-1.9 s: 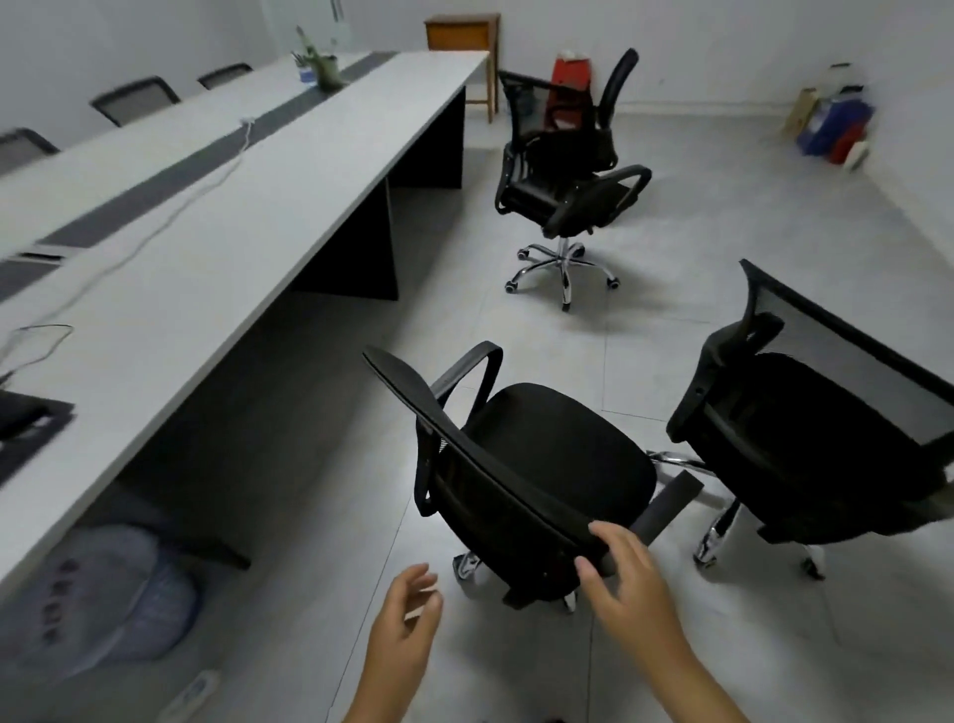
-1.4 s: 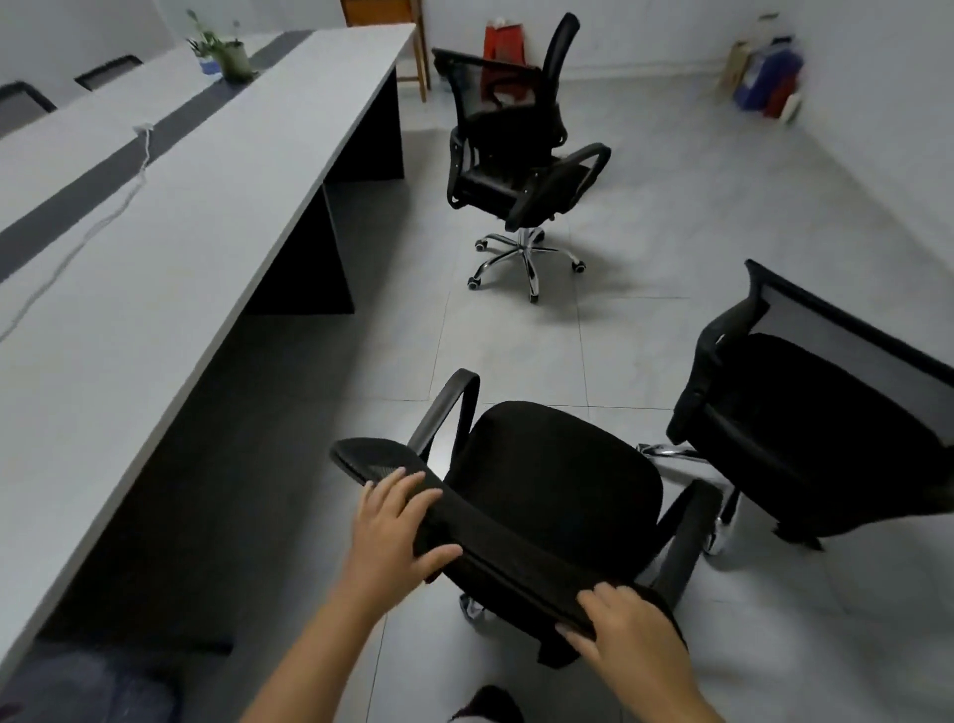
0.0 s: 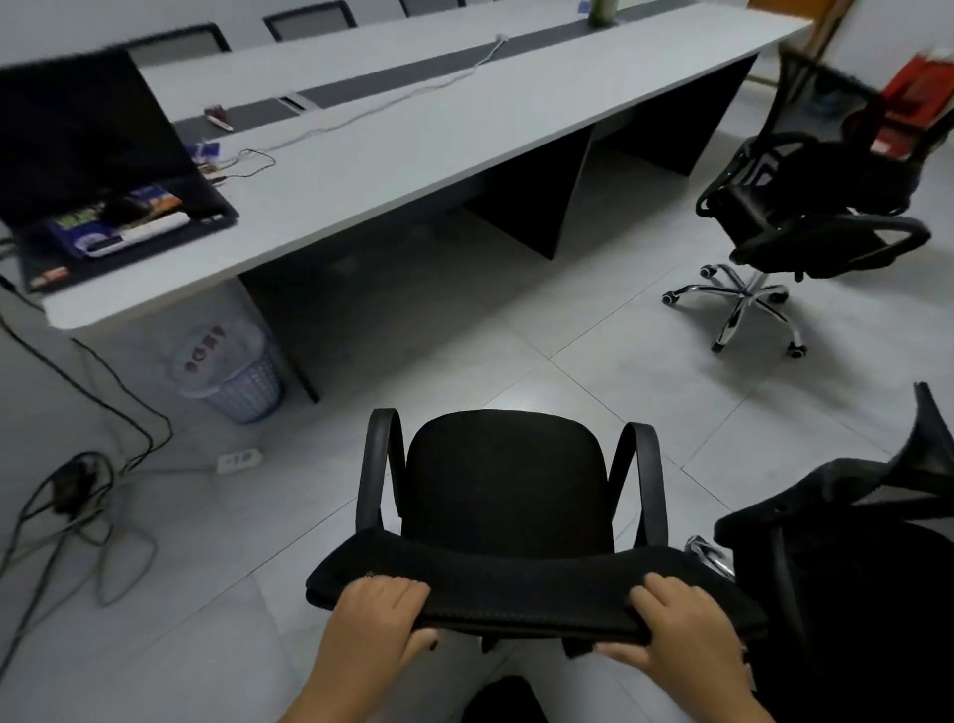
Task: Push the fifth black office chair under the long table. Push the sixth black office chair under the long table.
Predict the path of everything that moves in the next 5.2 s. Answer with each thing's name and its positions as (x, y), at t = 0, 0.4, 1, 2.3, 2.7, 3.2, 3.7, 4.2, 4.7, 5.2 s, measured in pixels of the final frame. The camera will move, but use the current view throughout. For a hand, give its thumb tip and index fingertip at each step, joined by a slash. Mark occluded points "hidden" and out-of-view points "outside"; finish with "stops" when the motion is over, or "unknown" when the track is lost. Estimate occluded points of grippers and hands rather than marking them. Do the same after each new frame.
black mesh office chair: (510, 529) (495, 549) (522, 459) (395, 301) (387, 285) (387, 281) (390, 289) (402, 291) stops
left hand: (451, 635)/(436, 603) (439, 661)/(399, 658) (525, 494)/(481, 524) (366, 268)/(340, 289) (350, 218)/(327, 253) (344, 192)/(324, 222) (345, 193)/(326, 225) (373, 167)/(379, 175) (456, 299)/(466, 287) (530, 460)/(554, 459)
right hand: (587, 625)/(635, 619) (603, 616)/(651, 606) (620, 447)/(649, 444) (431, 233)/(457, 245) (410, 202)/(435, 212) (396, 174)/(418, 180) (397, 171)/(418, 179) (405, 173)/(415, 179) (464, 285)/(496, 309) (509, 555)/(541, 578)

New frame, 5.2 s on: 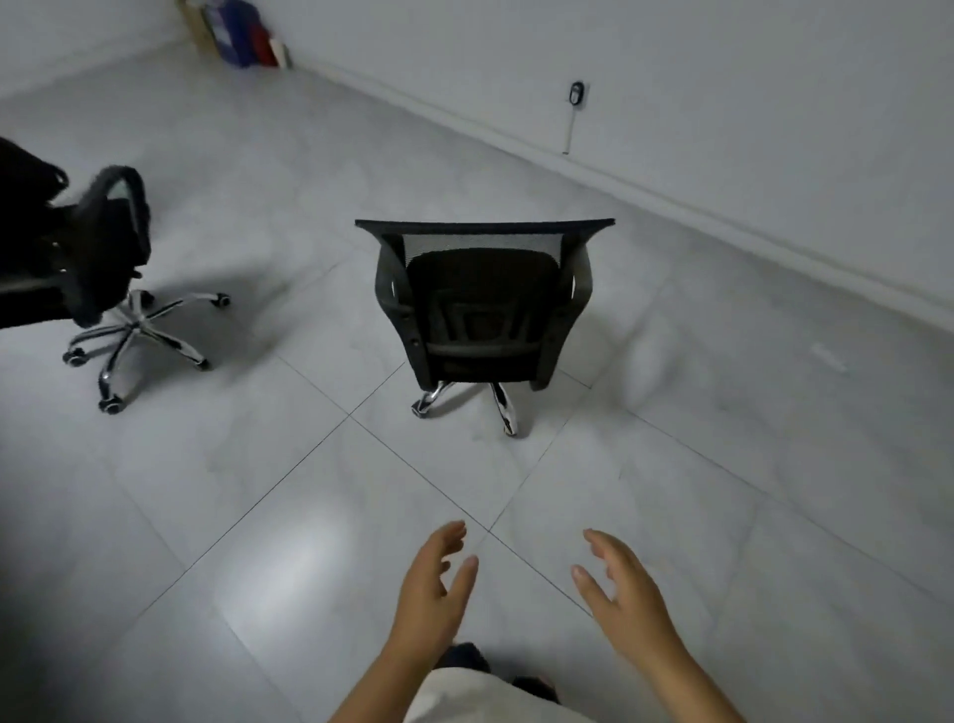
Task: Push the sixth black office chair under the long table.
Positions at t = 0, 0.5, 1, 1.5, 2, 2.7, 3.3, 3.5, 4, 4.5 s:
black mesh office chair: (483, 313) (483, 313) (486, 299) (478, 279) (472, 266) (472, 239) (470, 253) (449, 260) (393, 274) (328, 281)
left hand: (472, 552)/(468, 523) (446, 336)/(439, 310) (474, 192)/(458, 231) (543, 166)/(519, 211) (544, 144)/(521, 185) (559, 87)/(549, 130) (542, 106)/(551, 144) (515, 114)/(525, 152) (442, 122)/(453, 162) (362, 137)/(372, 161)
right hand: (572, 565)/(578, 528) (574, 348)/(583, 328) (536, 214)/(565, 236) (575, 152)/(584, 169) (562, 125)/(569, 136) (544, 83)/(537, 90) (521, 89)/(511, 95) (496, 90)/(486, 104) (427, 118)/(422, 113) (336, 119)/(329, 114)

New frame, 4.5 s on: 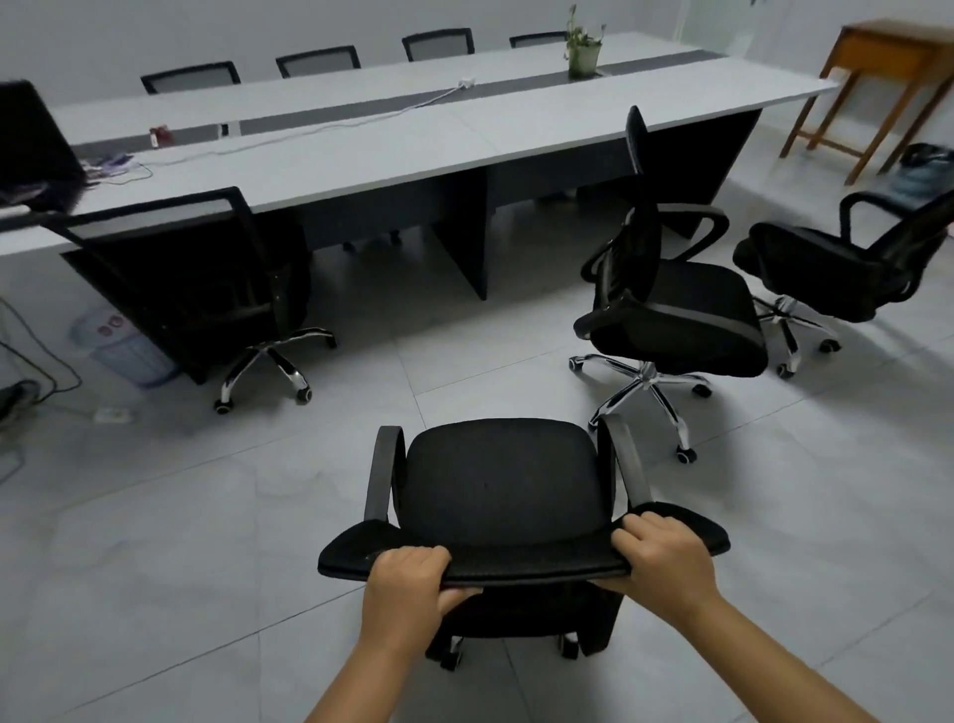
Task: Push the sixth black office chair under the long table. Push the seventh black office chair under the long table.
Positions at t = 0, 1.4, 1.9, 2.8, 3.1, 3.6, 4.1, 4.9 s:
black mesh office chair: (507, 529) (397, 265) (365, 243) (351, 207) (370, 196) (395, 181) (393, 184) (486, 149)
left hand: (481, 582)/(441, 587) (384, 259)/(361, 280) (337, 250)/(319, 252) (324, 218)/(309, 203) (344, 199)/(330, 184) (377, 165)/(364, 172) (377, 159)/(370, 170) (462, 214)/(470, 208)
right hand: (586, 563)/(630, 562) (443, 254)/(463, 252) (396, 235)/(422, 239) (380, 196)/(396, 192) (402, 191)/(411, 174) (413, 145)/(435, 157) (417, 156)/(429, 157) (477, 242)/(494, 242)

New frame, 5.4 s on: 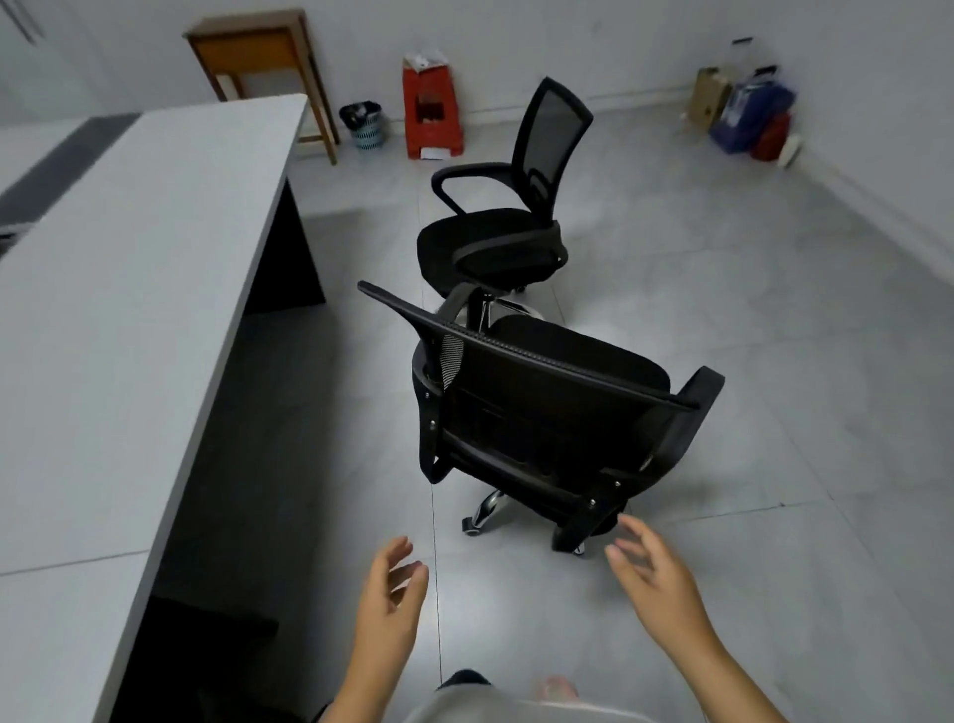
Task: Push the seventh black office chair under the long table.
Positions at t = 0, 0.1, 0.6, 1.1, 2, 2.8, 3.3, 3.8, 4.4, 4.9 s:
black mesh office chair: (549, 410) (549, 410) (535, 392) (557, 380) (679, 368) (836, 327) (903, 311) (824, 302) (676, 284) (535, 247)
left hand: (423, 566)/(415, 539) (427, 536)/(418, 510) (471, 293)/(469, 313) (595, 337)/(556, 333) (801, 332)/(783, 336) outside outside (926, 243)/(928, 302) (729, 229)/(723, 285) (558, 222)/(558, 273)
right hand: (604, 551)/(605, 516) (603, 528)/(608, 495) (551, 341)/(595, 362) (664, 330)/(723, 353) (855, 280)/(882, 281) outside outside (870, 205)/(831, 201) (701, 199)/(680, 197) (544, 187)/(537, 183)

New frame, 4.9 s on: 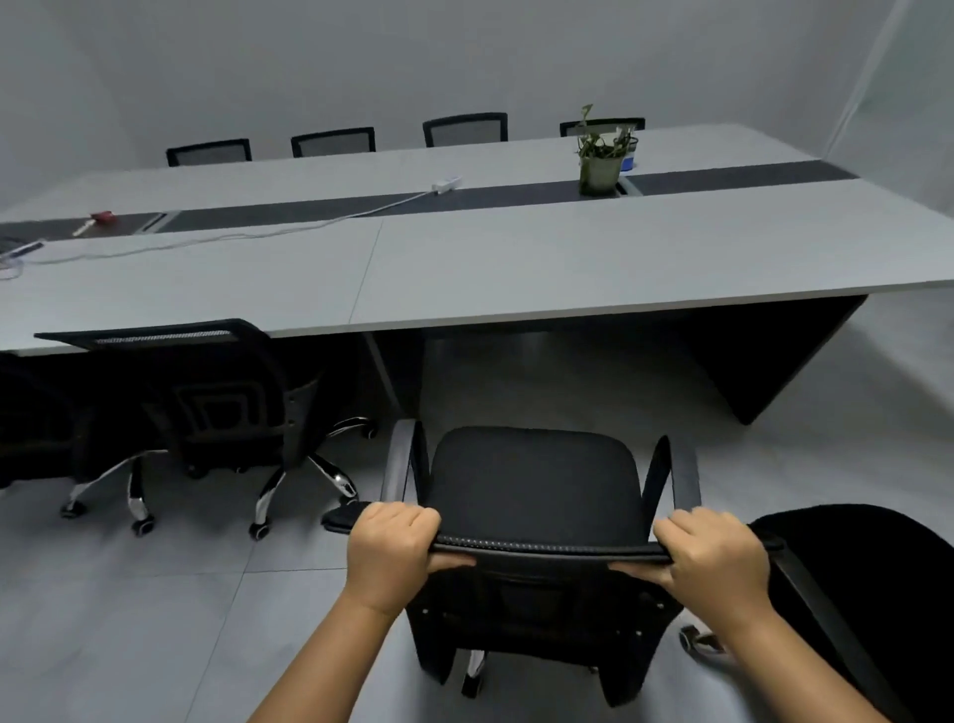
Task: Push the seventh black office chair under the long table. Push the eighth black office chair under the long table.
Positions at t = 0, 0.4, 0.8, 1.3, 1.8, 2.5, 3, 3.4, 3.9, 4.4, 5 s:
black mesh office chair: (534, 544) (554, 474) (514, 415) (475, 390) (480, 383) (478, 368) stops
left hand: (484, 534)/(417, 541) (522, 419)/(468, 436) (485, 323)/(441, 341) (436, 270)/(403, 287) (444, 269)/(416, 274) (522, 345)/(535, 346) (651, 649)/(677, 653) outside unknown
right hand: (606, 535)/(679, 552) (619, 417)/(672, 428) (560, 330)/(603, 339) (500, 276)/(537, 288) (508, 259)/(539, 272) (539, 367)/(560, 381) outside outside unknown

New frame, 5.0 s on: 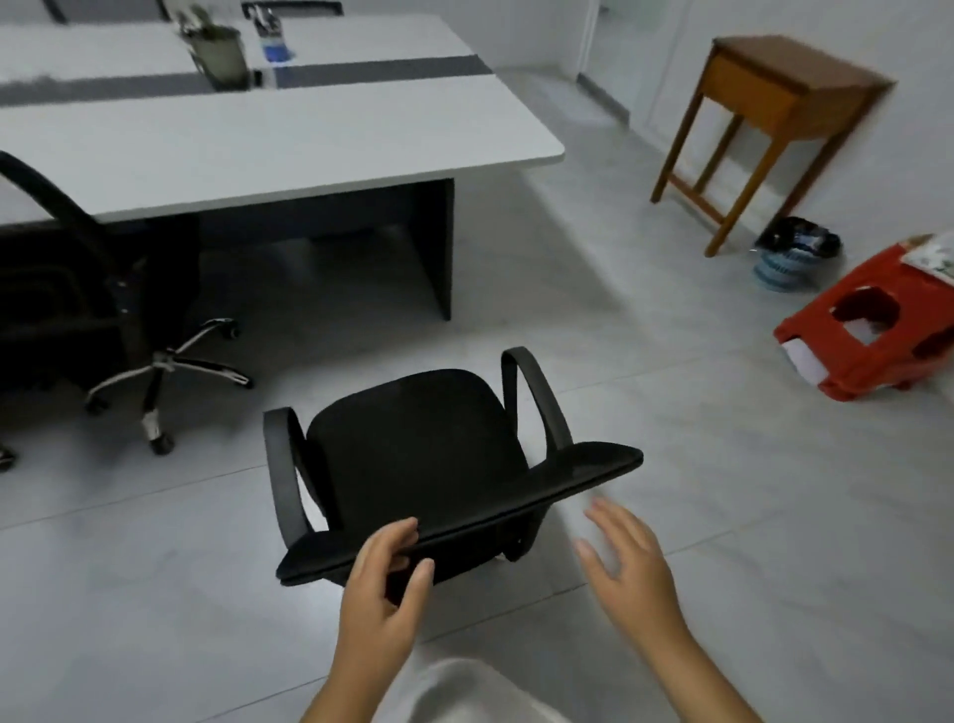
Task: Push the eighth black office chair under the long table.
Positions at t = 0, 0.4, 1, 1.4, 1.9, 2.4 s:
black mesh office chair: (425, 477) (429, 476) (393, 398) (372, 359) (351, 313) (364, 299)
left hand: (433, 564)/(432, 519) (426, 511)/(395, 524) (375, 382)/(349, 395) (331, 310)/(309, 322) (280, 230)/(261, 240) (300, 182)/(281, 206)
right hand: (574, 540)/(575, 514) (496, 503)/(527, 491) (464, 335)/(495, 349) (413, 277)/(447, 291) (363, 231)/(391, 233) (377, 199)/(401, 198)

